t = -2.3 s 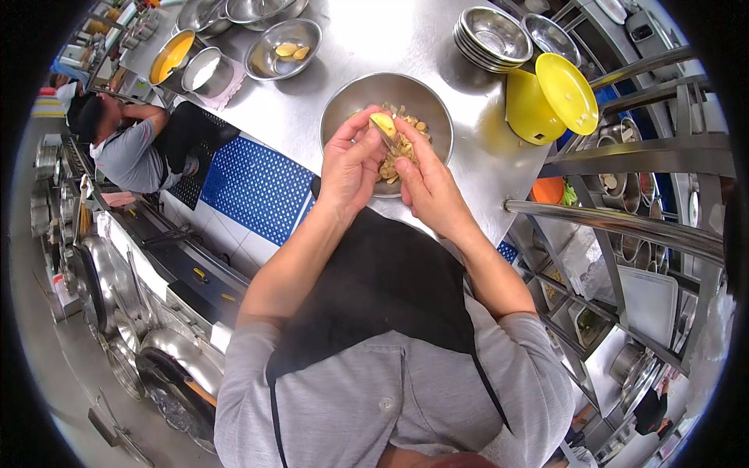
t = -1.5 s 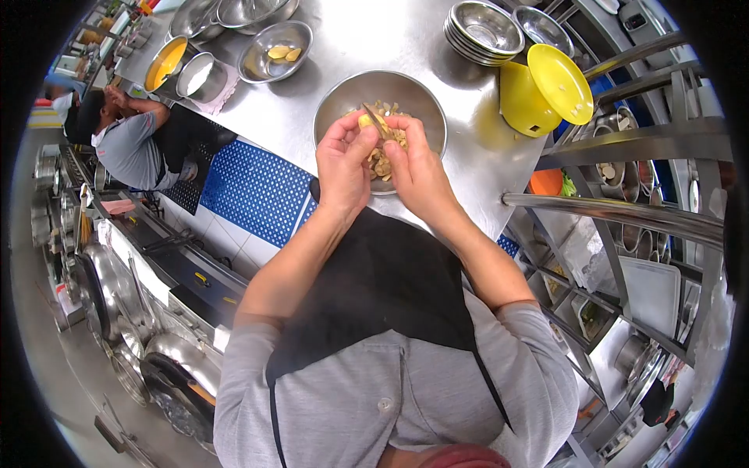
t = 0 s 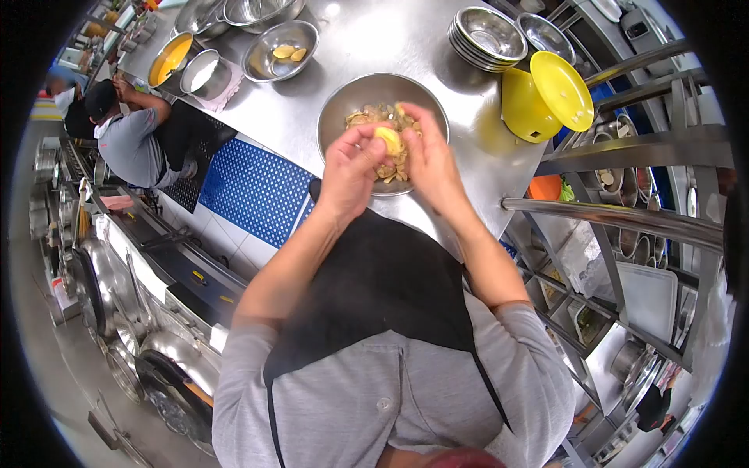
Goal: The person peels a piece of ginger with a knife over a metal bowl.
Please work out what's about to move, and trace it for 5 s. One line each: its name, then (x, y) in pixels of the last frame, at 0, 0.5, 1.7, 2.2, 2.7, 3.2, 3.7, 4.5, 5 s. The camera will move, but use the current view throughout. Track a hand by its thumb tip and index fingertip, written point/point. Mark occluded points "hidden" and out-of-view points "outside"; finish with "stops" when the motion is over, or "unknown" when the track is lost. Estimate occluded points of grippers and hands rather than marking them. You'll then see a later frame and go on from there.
small paring knife: (401, 124) (417, 133) (423, 137) (424, 138) (407, 134) (397, 136) (389, 140) (389, 140) (403, 117)
small peeled ginger piece: (387, 140) (376, 128) (285, 65) stops
plump ginger piece: hidden hidden hidden (367, 120) (379, 116) (380, 118) (374, 114) (375, 115) (391, 136)
left hand: (374, 137)/(384, 124) (355, 118)/(375, 118) (357, 130)/(362, 115) (377, 134)/(370, 109) (360, 106)/(373, 106) (373, 117)/(380, 106) (368, 120)/(369, 98) (368, 122)/(371, 101) (381, 138)/(386, 116)
right hand: (408, 133)/(406, 106) (423, 134)/(415, 123) (429, 145)/(416, 141) (427, 146)/(417, 137) (416, 153)/(410, 127) (408, 159)/(411, 116) (398, 165)/(399, 123) (400, 164)/(401, 123) (410, 133)/(408, 111)

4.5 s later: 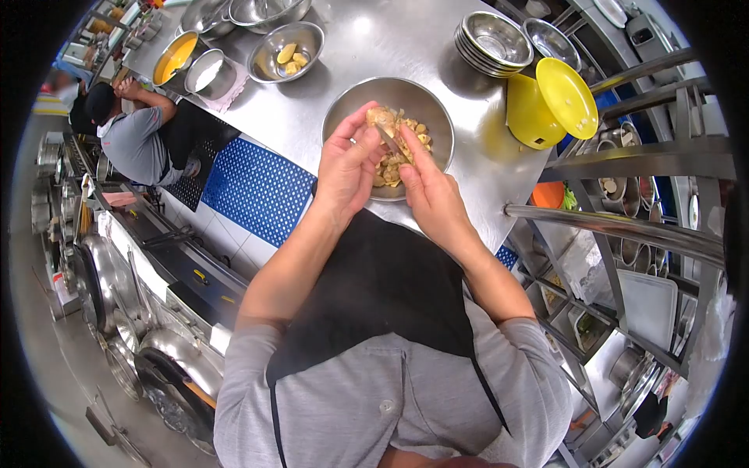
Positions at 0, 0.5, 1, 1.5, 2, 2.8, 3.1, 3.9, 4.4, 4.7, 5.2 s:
small paring knife: (394, 146) (408, 122) (393, 145) (390, 136) (400, 141) (412, 123) (394, 146) (399, 137) (403, 125) (401, 140) (398, 136)
plump ginger piece: (380, 121) (396, 142) (382, 122) (379, 128) (381, 131) (394, 145) (383, 129) (387, 141) (393, 148) (384, 135) (387, 140)
left hand: (374, 127)/(377, 106) (387, 143)/(392, 121) (374, 126)/(376, 107) (378, 132)/(378, 118) (373, 130)/(378, 112) (387, 146)/(397, 128) (375, 130)/(382, 116) (378, 134)/(384, 123) (382, 145)/(392, 128) (374, 132)/(383, 116) (378, 133)/(387, 119)
right hand: (405, 171)/(407, 128) (415, 139)/(413, 117) (405, 169)/(405, 127) (403, 154)/(402, 125) (409, 159)/(417, 123) (417, 136)/(412, 129) (404, 164)/(413, 124) (406, 151)/(408, 122) (410, 142)/(407, 134) (410, 157)/(414, 123) (409, 158)/(410, 124)

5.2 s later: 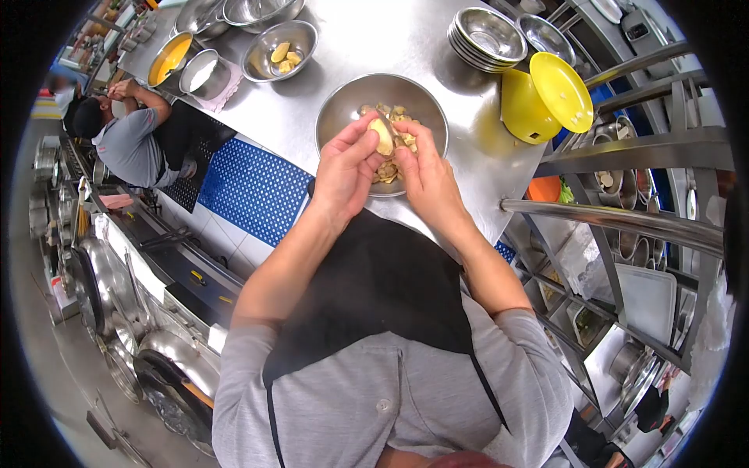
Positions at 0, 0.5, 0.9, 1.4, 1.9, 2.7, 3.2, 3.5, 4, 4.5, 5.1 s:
small paring knife: (391, 131) (399, 122) (388, 143) (385, 142) (385, 136) (383, 143) (381, 140) (383, 133) (385, 141) stops
plump ginger piece: (380, 136) (389, 142) (375, 126) (373, 125) (373, 129) (371, 124) (368, 124) (370, 129) (372, 123) (369, 121) (373, 130)
left hand: (371, 129)/(380, 115) (378, 138)/(387, 119) (368, 127)/(376, 109) (367, 126)/(370, 109) (369, 128)/(374, 114) (365, 124)/(368, 107) (362, 125)/(364, 109) (368, 132)/(370, 114) (365, 125)/(370, 108) (362, 124)/(364, 107) (363, 129)/(370, 115)
right hand: (402, 153)/(403, 120) (405, 136)/(403, 125) (400, 161)/(402, 121) (398, 159)/(395, 124) (395, 150)/(395, 130) (395, 165)/(393, 128) (392, 159)/(390, 129) (393, 147)/(390, 129) (398, 160)/(398, 124) (396, 164)/(390, 127) (393, 164)/(390, 135)

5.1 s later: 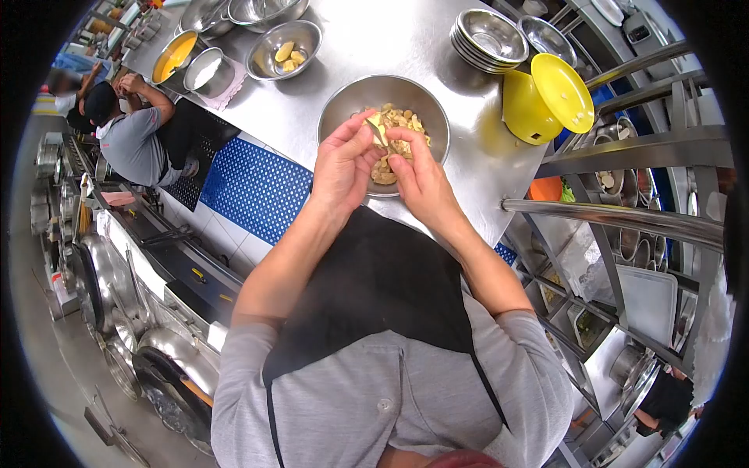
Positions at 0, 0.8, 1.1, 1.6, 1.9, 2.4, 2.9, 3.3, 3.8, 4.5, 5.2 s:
small paring knife: (383, 139) (389, 138) (389, 137) (400, 116) (389, 139) (384, 141) (403, 123) (392, 141) (380, 132) (404, 134) (390, 141)
plump ginger piece: (376, 128) (381, 125) (384, 129) (390, 146) (376, 127) (375, 124) (388, 139) (381, 133) (376, 142) (376, 147) (382, 134)
left hand: (365, 126)/(373, 113) (371, 123)/(381, 111) (373, 126)/(384, 115) (376, 135)/(389, 125) (363, 122)/(376, 112) (365, 122)/(376, 110) (374, 131)/(389, 124) (374, 126)/(384, 116) (370, 132)/(375, 124) (370, 126)/(388, 134) (375, 131)/(382, 123)
right hand: (395, 161)/(392, 133) (404, 156)/(402, 122) (401, 154)/(401, 115) (409, 126)/(410, 100) (399, 157)/(398, 123) (397, 160)/(398, 120) (411, 138)/(406, 113) (403, 158)/(404, 119) (394, 149)/(393, 123) (411, 148)/(412, 126) (401, 160)/(403, 129)

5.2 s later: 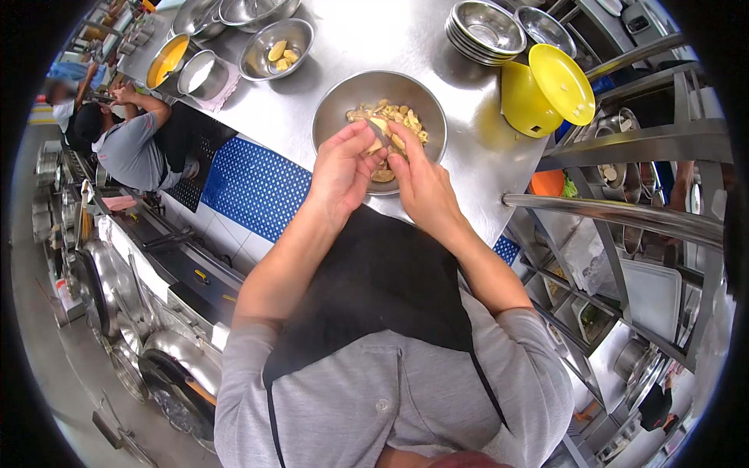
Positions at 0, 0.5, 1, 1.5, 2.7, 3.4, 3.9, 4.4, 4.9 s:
small paring knife: (384, 139) (400, 122) (386, 139) (383, 135) (400, 121) (389, 136) (401, 121) (388, 139) (387, 136)
plump ginger piece: (376, 132) (377, 136) (377, 129) (371, 133) (376, 134) (382, 128) (390, 141) (379, 129) (378, 139)
left hand: (368, 129)/(375, 121) (369, 130)/(381, 119) (368, 127)/(377, 118) (364, 124)/(374, 119) (362, 124)/(385, 120) (371, 128)/(379, 118) (375, 133)/(391, 129) (365, 128)/(378, 121) (367, 126)/(384, 121)
right hand: (396, 158)/(397, 126) (409, 138)/(404, 116) (397, 157)/(398, 122) (393, 153)/(392, 130) (409, 136)/(403, 127) (399, 155)/(400, 122) (409, 137)/(400, 128) (401, 158)/(401, 124) (397, 151)/(396, 126)

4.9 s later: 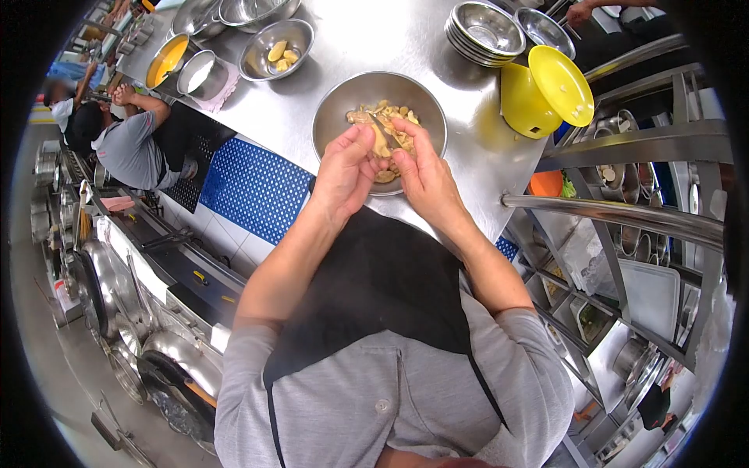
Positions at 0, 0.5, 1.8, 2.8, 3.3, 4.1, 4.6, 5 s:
small paring knife: (389, 137) (391, 139) (395, 139) (398, 131) (406, 142) (417, 138) (411, 137) (389, 132)
plump ginger piece: (379, 139) (385, 130) (377, 135) (390, 146) (276, 51) (290, 43) stops
knobbly ginger piece: hidden hidden hidden hidden hidden (364, 113) (377, 113) (384, 114)
left hand: (368, 126)/(385, 121) (373, 127)/(382, 123) (384, 137)/(377, 121) (395, 168)/(384, 142) (271, 54)/(271, 52) (369, 130)/(372, 110) (368, 109)/(372, 96) (375, 119)/(376, 104)
right hand: (399, 152)/(397, 126) (403, 155)/(403, 123) (405, 159)/(405, 126) (409, 147)/(394, 134) (409, 152)/(400, 133) (422, 145)/(412, 125) (414, 143)/(408, 118) (399, 149)/(402, 109)

